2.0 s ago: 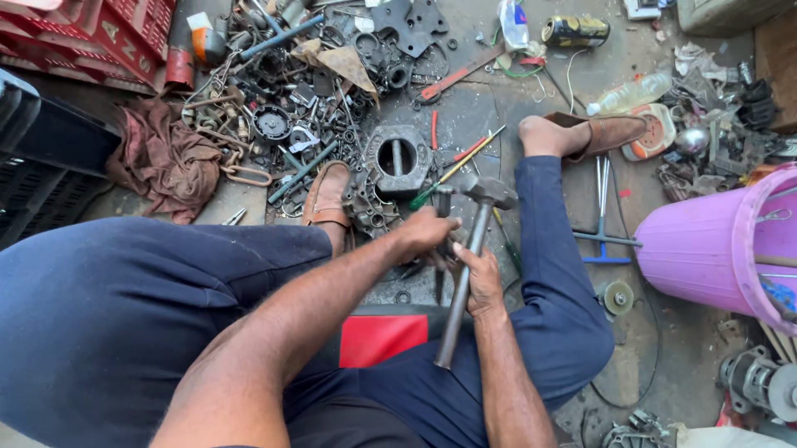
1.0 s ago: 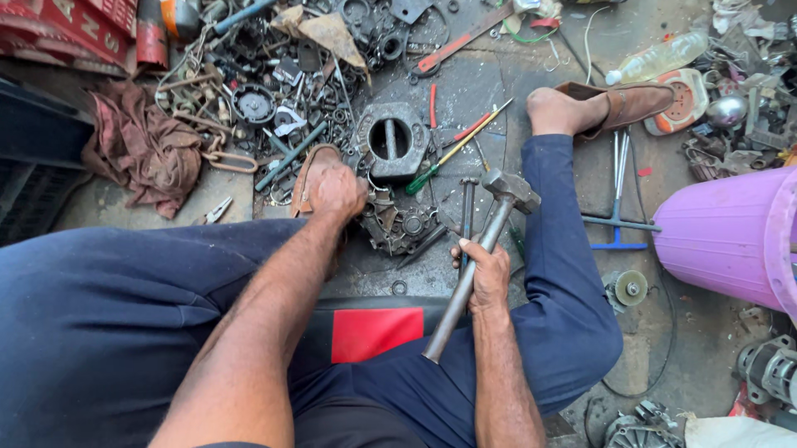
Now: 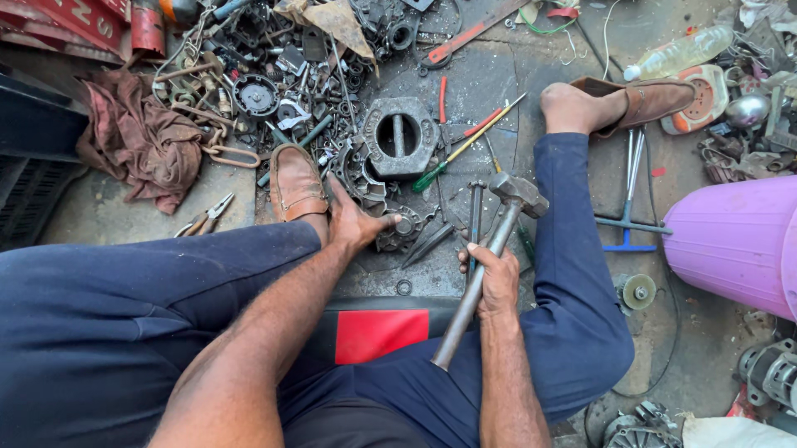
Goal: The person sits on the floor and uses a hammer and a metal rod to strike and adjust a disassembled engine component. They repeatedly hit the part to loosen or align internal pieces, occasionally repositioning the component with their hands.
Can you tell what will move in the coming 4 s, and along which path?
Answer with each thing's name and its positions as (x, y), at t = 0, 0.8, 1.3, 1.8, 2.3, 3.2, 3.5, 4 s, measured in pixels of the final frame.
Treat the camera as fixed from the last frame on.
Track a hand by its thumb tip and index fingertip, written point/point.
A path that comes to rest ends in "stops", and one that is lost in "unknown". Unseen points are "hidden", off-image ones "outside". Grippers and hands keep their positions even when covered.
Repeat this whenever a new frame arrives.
steel-handled sledge hammer: (491, 254) (491, 253) (494, 255) (492, 254) (495, 261) (494, 269) (496, 274) (488, 273)
left hand: (398, 218)/(322, 173) (370, 192)/(324, 173) (375, 181)/(324, 179) (377, 182)/(319, 173) (378, 182)/(319, 165) (380, 174)/(317, 160) (377, 176)/(326, 164) (368, 183)/(309, 157)
right hand: (473, 246)/(469, 237) (473, 245)/(470, 236) (476, 246)/(470, 236) (476, 245)/(470, 238) (479, 252)/(472, 242) (482, 258)/(474, 250) (485, 259)/(478, 256) (475, 258)/(467, 250)

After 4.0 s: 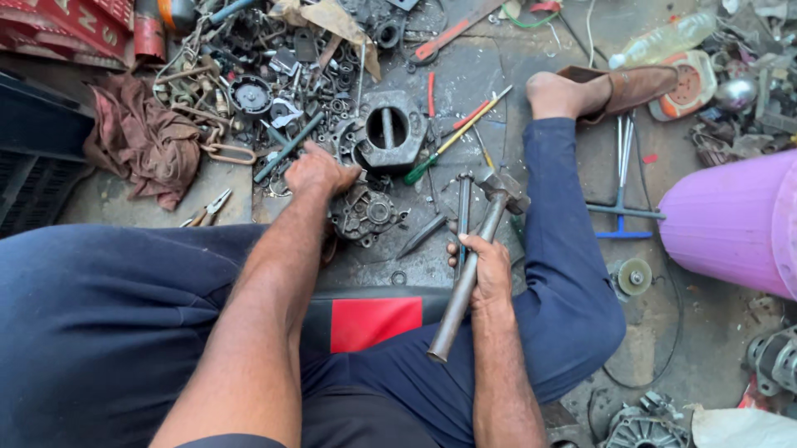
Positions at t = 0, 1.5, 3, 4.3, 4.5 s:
steel-handled sledge hammer: (478, 251) (471, 244) (459, 244) stops
long dark metal chisel rod: (462, 229) (453, 226) (443, 228) stops
left hand: (359, 169)/(302, 146) (365, 171)/(318, 160) (362, 174)/(324, 166) (370, 172)/(328, 152) (367, 170)/(325, 152)
right hand: (465, 237)/(458, 230) (455, 235)/(447, 227) (444, 238)/(440, 232) stops

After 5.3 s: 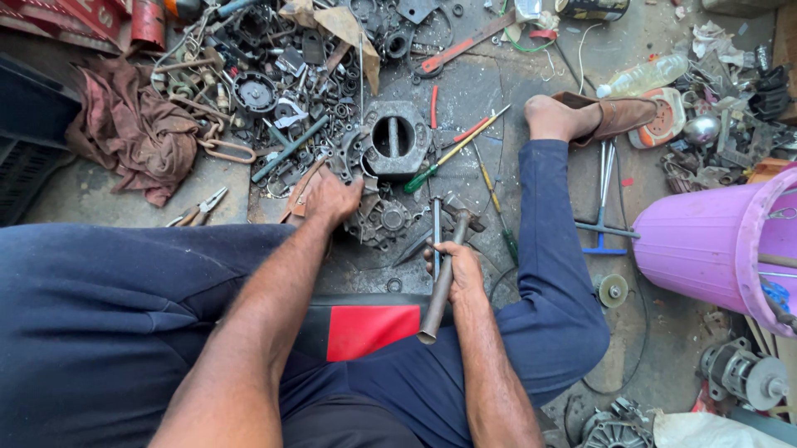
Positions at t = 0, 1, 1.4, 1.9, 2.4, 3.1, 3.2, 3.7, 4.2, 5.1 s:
steel-handled sledge hammer: (451, 259) (453, 255) (441, 253) (475, 259) (473, 258) (473, 259) (471, 258) (467, 259) (472, 259) (465, 259)
long dark metal chisel rod: (437, 244) (436, 238) (410, 248) (407, 253) (399, 273) stops
grey engine crankcase half: (367, 197) (360, 194) (360, 194) (360, 194) (360, 194) (367, 198) (364, 197) (346, 194) (385, 173) (344, 194)
left hand: (360, 180)/(321, 171) (412, 197)/(379, 177) (424, 202)/(414, 216) (414, 265)/(410, 246) (380, 241)/(334, 240) (379, 217)/(338, 207) (376, 218)/(335, 211) (346, 207)/(340, 206) (384, 199)/(365, 186) (335, 212)/(322, 203)
right hand: (439, 245)/(431, 243) (440, 246)/(433, 239) (425, 253)/(422, 240) (461, 248)/(458, 235) (463, 247)/(459, 236) (460, 249)/(455, 233) (459, 250)/(453, 234) (452, 255)/(446, 236) (458, 253)/(453, 236) (447, 255)/(446, 236)

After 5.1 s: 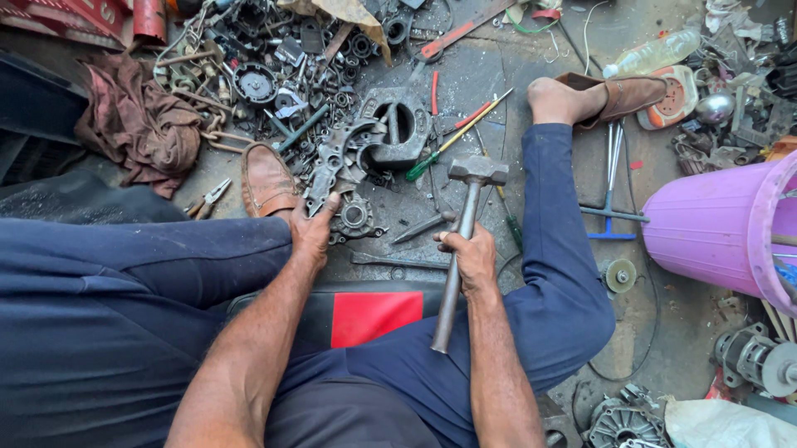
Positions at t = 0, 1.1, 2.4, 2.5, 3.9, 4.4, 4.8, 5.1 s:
steel-handled sledge hammer: (463, 239) (426, 228) (410, 171) (418, 164) (457, 133) (390, 181) (518, 121) (478, 155)
left hand: (337, 195)/(324, 187) (347, 197)/(317, 187) (347, 201)/(327, 190) (346, 198)/(328, 188) (346, 197)/(316, 177) (346, 201)/(311, 177) (350, 196)/(319, 177) (349, 196)/(322, 183)
right hand: (445, 235)/(445, 217) (408, 232)/(417, 233) (405, 177)/(398, 199) (417, 172)/(407, 188) (442, 169)/(438, 179) (384, 198)/(392, 212) (492, 165)/(480, 173) (403, 162)/(412, 170)

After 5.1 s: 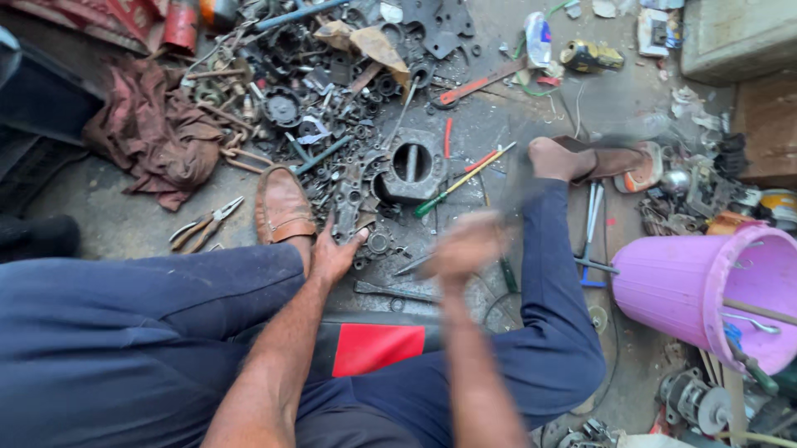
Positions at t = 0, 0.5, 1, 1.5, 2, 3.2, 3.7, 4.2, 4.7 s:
steel-handled sledge hammer: (504, 212) (487, 228) (483, 260) (473, 263) (454, 257) (462, 245) (452, 247) stops
grey engine crankcase half: (357, 207) (357, 203) (360, 209) (368, 228) (380, 223) stops
left hand: (363, 234)/(332, 216) (358, 227)/(351, 217) (366, 242)/(338, 219) (374, 258)/(340, 240) (447, 169)/(414, 133) (515, 206)/(533, 160) (490, 182)/(497, 151) (481, 175)/(483, 148) (485, 175)/(488, 150)
right hand: (432, 211)/(436, 218) (473, 251)/(467, 264) (478, 265)/(468, 277) (461, 264)/(461, 273) (435, 269)/(444, 275) (431, 261)/(442, 248) (431, 265)/(442, 263) stops

